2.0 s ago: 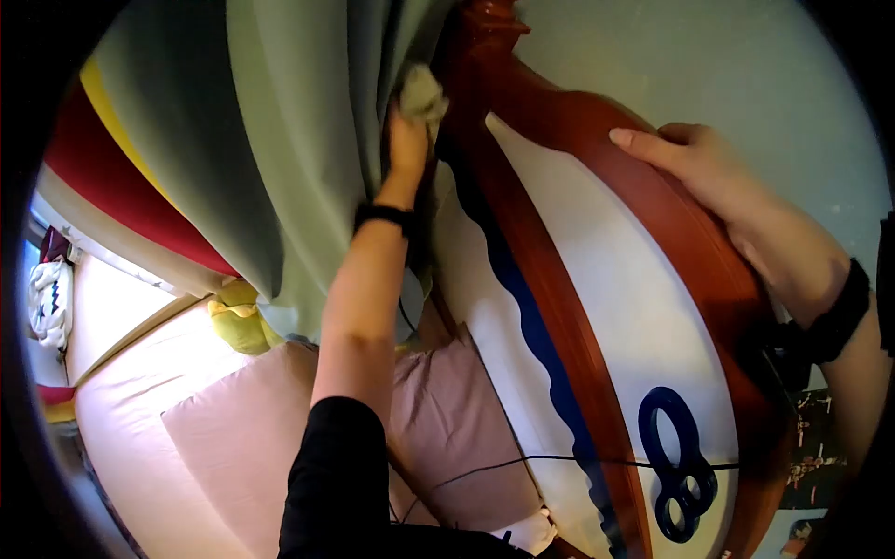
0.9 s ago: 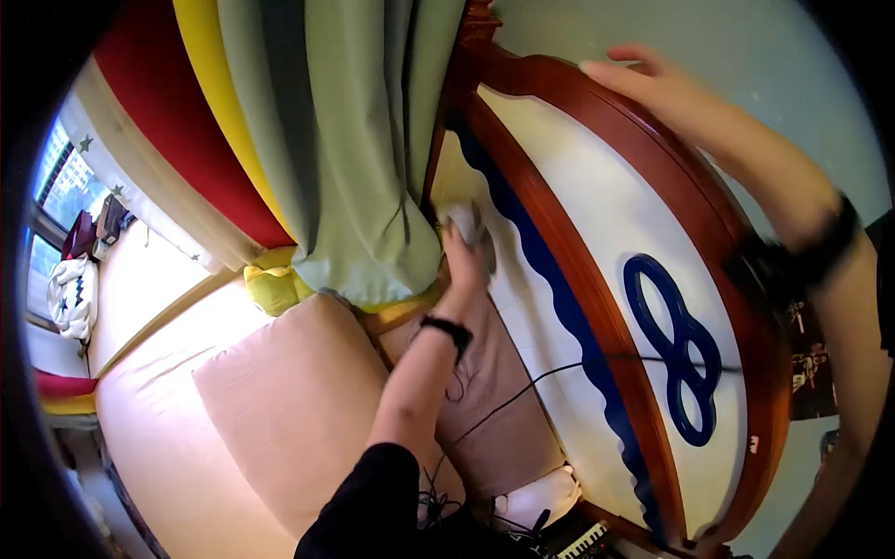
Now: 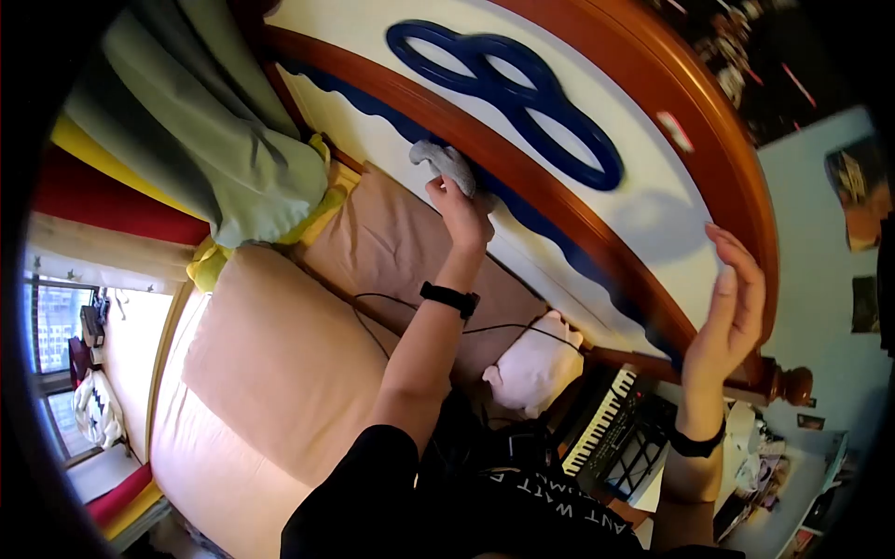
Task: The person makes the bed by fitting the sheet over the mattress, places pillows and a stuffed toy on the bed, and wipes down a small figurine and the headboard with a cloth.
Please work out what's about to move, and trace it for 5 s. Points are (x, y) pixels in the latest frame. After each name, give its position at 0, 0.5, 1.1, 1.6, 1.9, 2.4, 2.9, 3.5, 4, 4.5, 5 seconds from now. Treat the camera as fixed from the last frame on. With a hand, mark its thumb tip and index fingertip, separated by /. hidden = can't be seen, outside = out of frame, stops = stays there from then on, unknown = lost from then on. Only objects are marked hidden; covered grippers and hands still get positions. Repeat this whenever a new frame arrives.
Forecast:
grey cleaning cloth: (443, 164) (482, 210) (616, 310) (628, 357) (478, 224) (580, 309) (490, 244) (613, 342) (661, 389) (645, 464) (628, 454)
left hand: (469, 187)/(450, 163) (498, 228)/(480, 199) (629, 324)/(619, 306) (621, 359)/(626, 351) (492, 234)/(474, 214) (594, 322)/(576, 303) (506, 253)/(492, 240) (621, 344)/(612, 326) (658, 405)/(656, 386) (646, 469)/(648, 448) (632, 448)/(638, 419)
right hand: (721, 267)/(719, 238) (759, 342)/(788, 326) (743, 340)/(776, 316) (740, 337)/(777, 315) (738, 328)/(775, 310) (754, 338)/(773, 320) (756, 340)/(774, 322) (748, 332)/(771, 316) (699, 447)/(718, 432) (662, 470)/(659, 442) (641, 451)/(644, 429)

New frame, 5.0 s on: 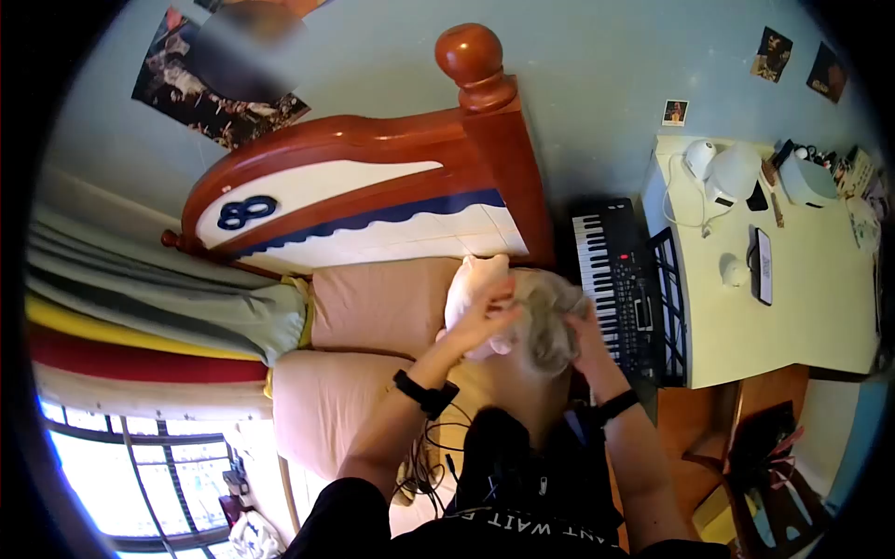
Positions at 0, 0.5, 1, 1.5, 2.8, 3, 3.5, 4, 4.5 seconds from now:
grey cleaning cloth: (545, 321) (551, 211) (529, 87) (467, 50) (539, 100) (541, 165) (529, 102) (519, 98) (554, 220)
left hand: (515, 311)/(507, 278) (426, 96)/(421, 75) (420, 95)/(413, 73) (419, 95)/(409, 76) (374, 93)/(370, 83) (385, 84)/(388, 66) (406, 51)/(413, 27) (430, 47)/(435, 26) (428, 131)/(428, 114)
right hand: (559, 308)/(570, 284) (550, 207)/(557, 181) (536, 86)/(537, 59) (471, 88)/(453, 44) (518, 104)/(549, 88) (522, 155)/(547, 135) (498, 119)/(529, 97) (486, 122)/(514, 93) (527, 219)/(545, 211)

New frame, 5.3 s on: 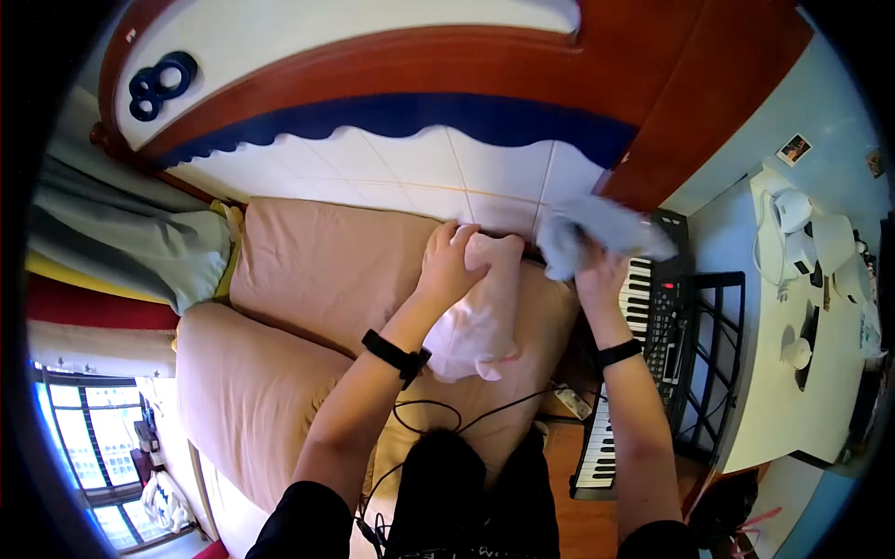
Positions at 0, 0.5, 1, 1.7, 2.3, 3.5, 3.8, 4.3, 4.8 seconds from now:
grey cleaning cloth: (594, 235) (527, 256) (531, 254) (540, 255) (528, 255) (543, 260) (548, 257) (517, 254) (465, 242)
pink plush pig: (475, 310) (453, 340) (469, 338) (469, 338) (469, 335) (474, 334) (471, 334) stops
left hand: (479, 255)/(475, 220) (412, 358)/(417, 320) (430, 353)/(438, 317) (428, 359)/(437, 322) stops
right hand: (588, 232)/(595, 213) (532, 249)/(536, 240) (522, 261)/(524, 253) (539, 257)/(540, 251) (531, 260)/(532, 261) (538, 258)/(541, 254) (542, 255)/(545, 256) (532, 253)/(533, 248) (487, 250)/(474, 229)

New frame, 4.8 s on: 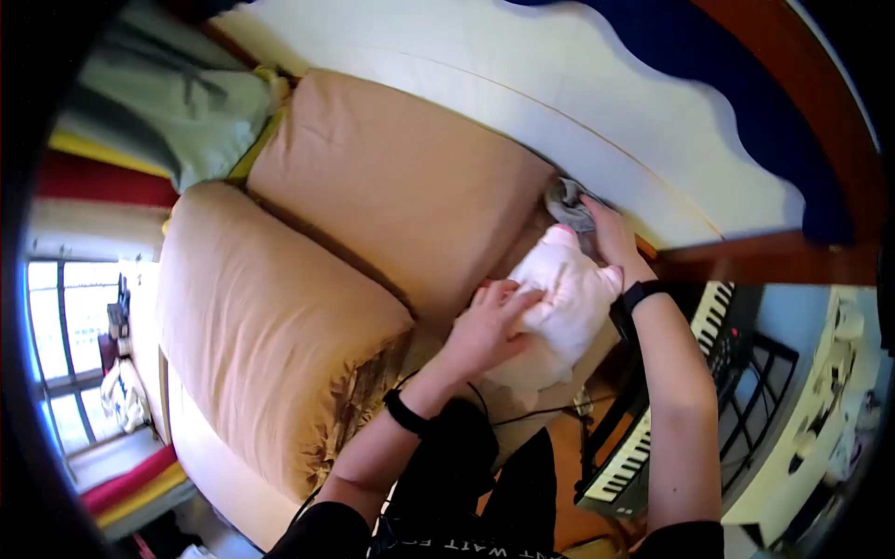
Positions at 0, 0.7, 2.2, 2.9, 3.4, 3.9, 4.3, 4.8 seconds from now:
grey cleaning cloth: (573, 205) (613, 231) (723, 241) (735, 242) (788, 218) (748, 203) (670, 202) (662, 195)
left hand: (519, 337)/(538, 292) (517, 342)/(539, 300) (538, 337)/(560, 295) (547, 338)/(573, 298) (545, 339)/(565, 296) (531, 348)/(556, 309) (554, 347)/(574, 296) (393, 252)/(389, 205)
right hand: (595, 225)/(588, 196) (623, 240)/(629, 225) (737, 240)/(734, 226) (742, 254)/(738, 240) (771, 254)/(764, 216) (745, 243)/(729, 215) (676, 225)/(658, 200) (666, 220)/(646, 195)

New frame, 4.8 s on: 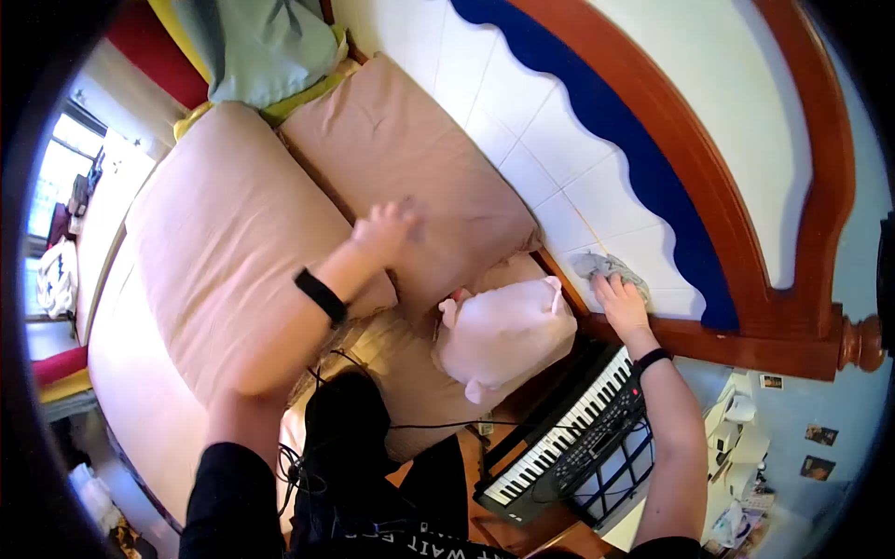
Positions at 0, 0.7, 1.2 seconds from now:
grey cleaning cloth: (610, 274) (553, 204) (475, 116)
left hand: (408, 245)/(419, 208) (362, 143)/(352, 129) (339, 139)/(329, 128)
right hand: (606, 292)/(598, 270) (548, 218)/(541, 204) (483, 131)/(474, 117)

